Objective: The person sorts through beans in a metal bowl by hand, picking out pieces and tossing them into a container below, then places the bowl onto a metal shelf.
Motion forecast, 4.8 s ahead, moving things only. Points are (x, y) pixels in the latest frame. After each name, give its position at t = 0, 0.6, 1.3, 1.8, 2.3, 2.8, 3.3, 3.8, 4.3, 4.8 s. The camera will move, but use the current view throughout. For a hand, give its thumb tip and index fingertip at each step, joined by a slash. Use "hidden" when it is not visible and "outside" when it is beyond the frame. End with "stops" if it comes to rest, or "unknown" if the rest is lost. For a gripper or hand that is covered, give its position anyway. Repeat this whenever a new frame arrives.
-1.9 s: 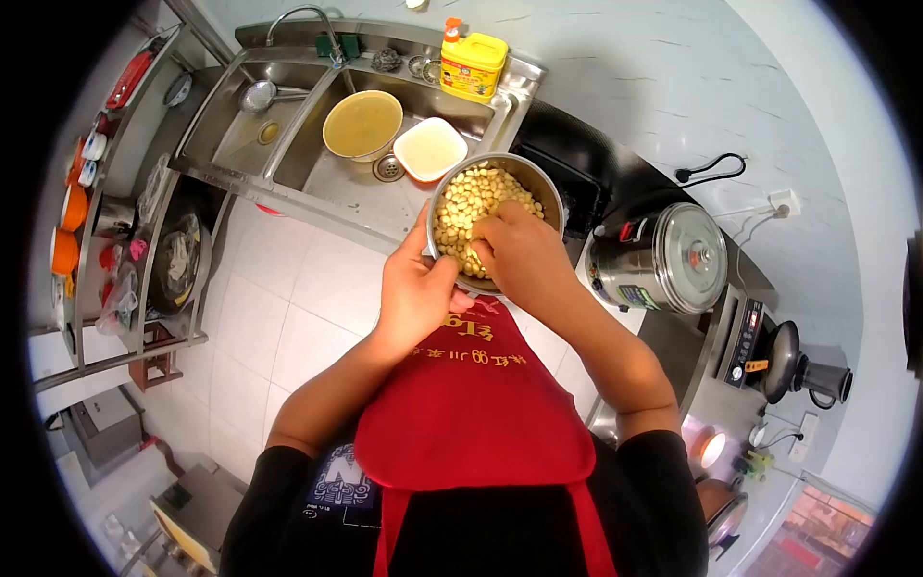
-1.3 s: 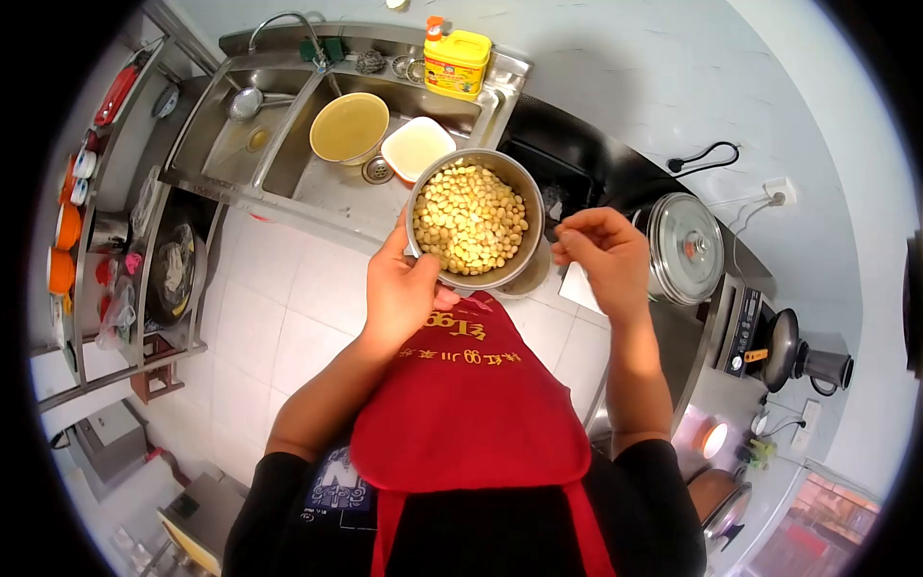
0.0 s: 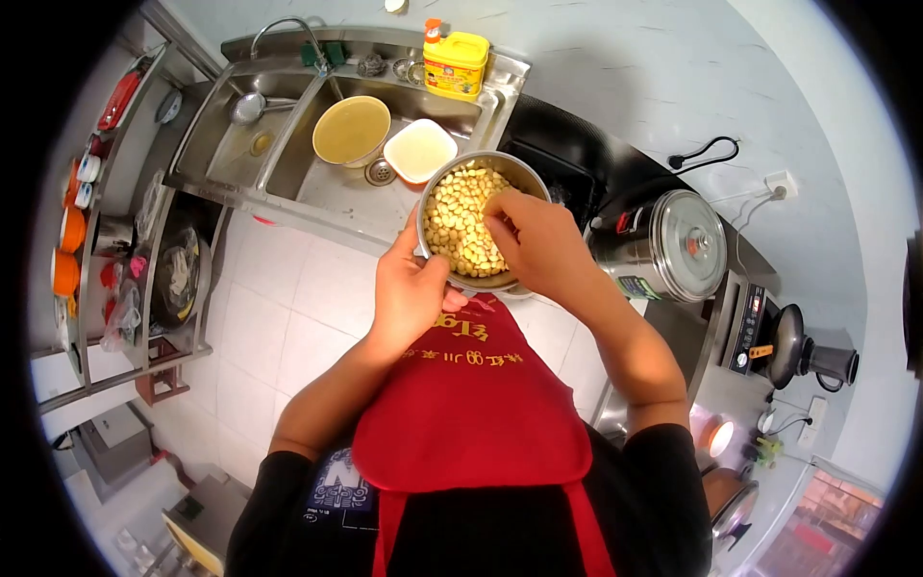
left hand: (439, 258)/(430, 207) (438, 267)/(434, 219) (441, 259)/(437, 210) (431, 254)/(433, 214) (433, 254)/(429, 210) (428, 263)/(419, 209) (428, 272)/(417, 213) (430, 275)/(418, 214) (433, 270)/(422, 210) (426, 259)/(415, 205)
right hand: (490, 224)/(494, 220) (435, 227)/(437, 220) (495, 216)/(494, 211) (611, 224)/(600, 209) (599, 228)/(599, 227) (595, 227)/(592, 222) (535, 265)/(533, 252) (453, 255)/(455, 253) (447, 248)/(452, 246) (594, 245)/(594, 239)

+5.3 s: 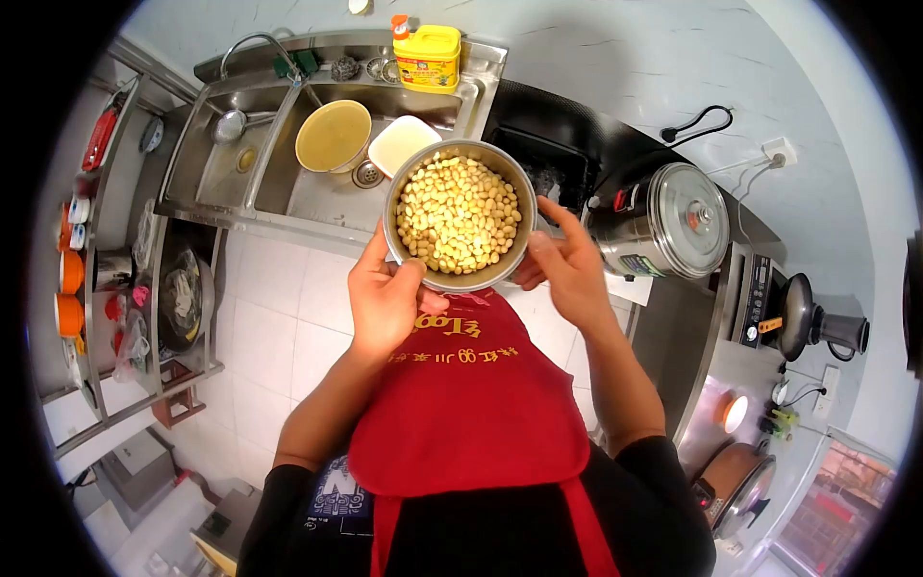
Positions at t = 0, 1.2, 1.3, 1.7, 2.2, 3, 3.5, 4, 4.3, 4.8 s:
metal bowl of yellow beans: (460, 215) (453, 214) (448, 209) (443, 218) (442, 221) (448, 221) (451, 221) stops
left hand: (413, 264)/(401, 209) (404, 258)/(394, 211) (406, 255)/(396, 209) (398, 270)/(388, 219) (398, 276)/(385, 218) (404, 274)/(394, 217) (405, 270)/(392, 216) (407, 270)/(397, 216) (408, 269)/(398, 215) (415, 273)/(400, 216)
right hand: (539, 235)/(533, 209) (515, 231)/(517, 193) (508, 222)/(505, 193) (432, 232)/(429, 217) (448, 228)/(448, 219) (457, 226)/(455, 220) (453, 246)/(448, 241) (452, 245)/(452, 240) (450, 238)/(452, 235) (444, 237)/(457, 232)

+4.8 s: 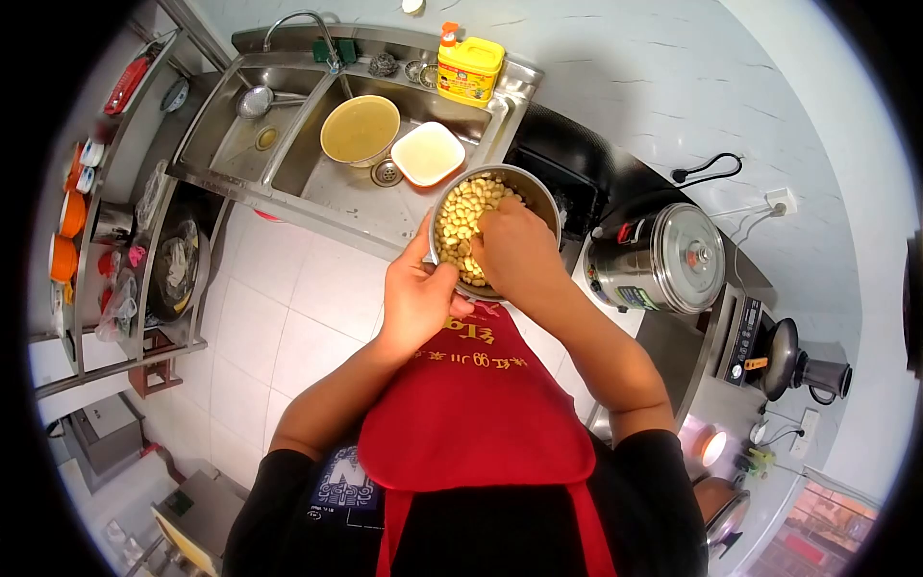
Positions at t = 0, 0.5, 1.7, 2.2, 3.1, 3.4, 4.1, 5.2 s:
metal bowl of yellow beans: (495, 231) (491, 229) (486, 228) (486, 229) (489, 230) (484, 215) (469, 214) (476, 224)
left hand: (449, 270)/(440, 214) (447, 263)/(441, 215) (443, 267)/(433, 219) (442, 267)/(430, 220) (445, 263)/(445, 226) (439, 253)/(435, 206) (422, 255)/(415, 202) (426, 272)/(417, 212)
right hand: (479, 240)/(491, 238) (517, 231)/(521, 234) (590, 248)/(581, 233) (590, 243)/(586, 237) (531, 254)/(531, 231) (535, 249)/(544, 208) (525, 238)/(528, 206) (444, 216)/(443, 209)

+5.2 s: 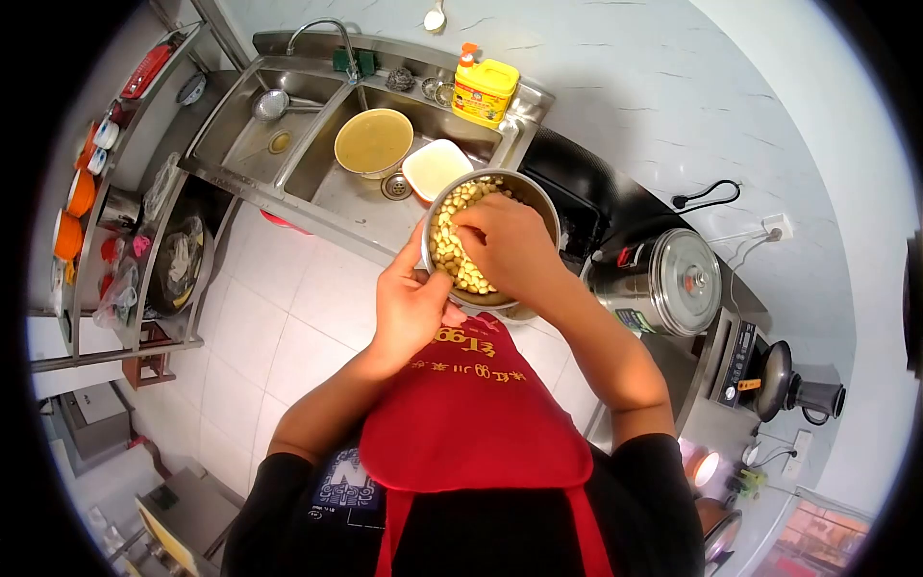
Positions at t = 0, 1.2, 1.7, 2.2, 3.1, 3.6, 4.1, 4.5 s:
metal bowl of yellow beans: (490, 238) (509, 233) (514, 238) stops
left hand: (441, 280)/(435, 223) (462, 265)/(456, 217) (466, 274)/(461, 221) stops
right hand: (462, 228)/(460, 221) (610, 257)/(610, 251) (524, 240)/(524, 227) (521, 244)/(525, 240) (528, 241)/(531, 237) (537, 237)/(540, 233) (603, 261)/(599, 254) (601, 257)/(602, 266)

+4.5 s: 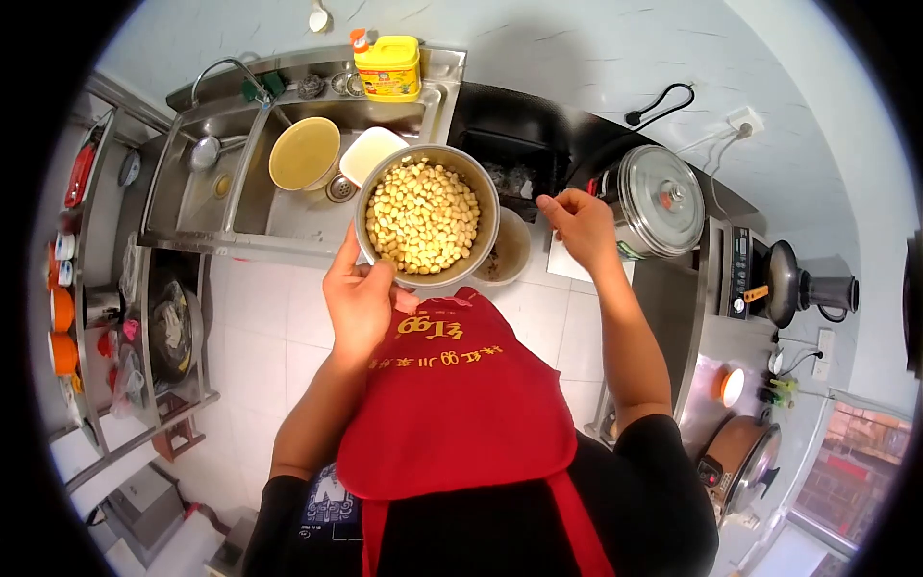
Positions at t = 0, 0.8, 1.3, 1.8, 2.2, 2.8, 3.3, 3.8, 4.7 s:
metal bowl of yellow beans: (427, 216) (420, 221) (412, 220) (404, 223) (406, 226) (417, 227) (415, 221) (421, 219) (425, 220)
left hand: (387, 263)/(369, 215) (371, 271)/(350, 215) (389, 272)/(384, 239) (377, 278)/(372, 241) (377, 279)/(372, 239) (388, 279)/(382, 239) (383, 272)/(375, 232) (386, 270)/(377, 227) (393, 269)/(385, 227)
right hand: (541, 200)/(547, 208) (478, 236)/(477, 199) (462, 228)/(459, 198) (409, 265)/(420, 256) (423, 238)/(420, 230) (411, 197)/(415, 192) (543, 199)/(541, 189) (549, 188)/(556, 181) (427, 211)/(435, 203)

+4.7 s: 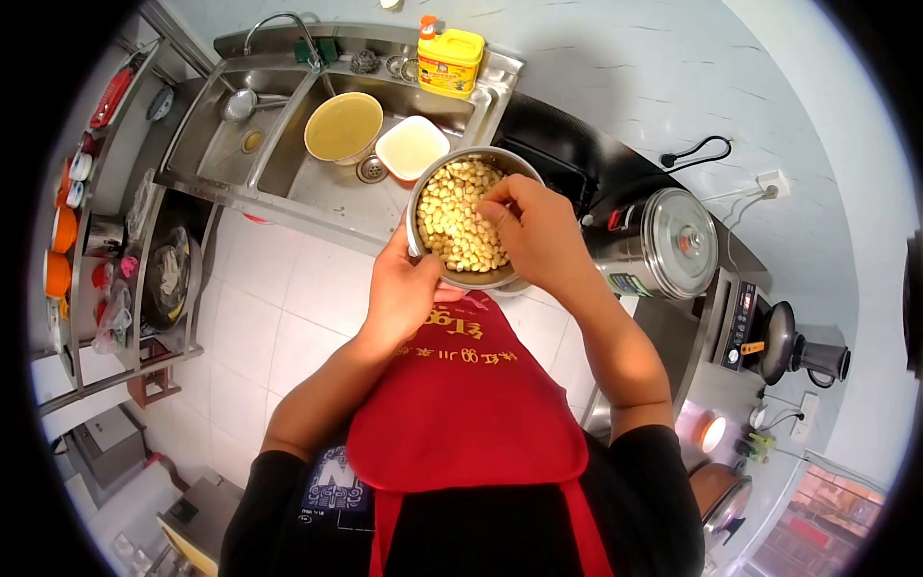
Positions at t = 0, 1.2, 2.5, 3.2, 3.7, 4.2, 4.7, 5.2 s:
metal bowl of yellow beans: (477, 218) (480, 219) (462, 225) (452, 223) (453, 221) (457, 220) (461, 219) (464, 217)
left hand: (437, 259)/(434, 216) (439, 263)/(436, 222) (412, 267)/(399, 216) (410, 264)/(400, 222) (411, 268)/(394, 210) (413, 260)/(404, 211) (417, 255)/(408, 207) (425, 255)/(416, 209)
right hand: (487, 209)/(495, 204) (585, 230)/(584, 218) (507, 263)/(510, 225) (503, 239)/(515, 215) (465, 256)/(475, 251) (482, 231)/(487, 222) (465, 227)/(469, 218) (481, 213)/(482, 210)

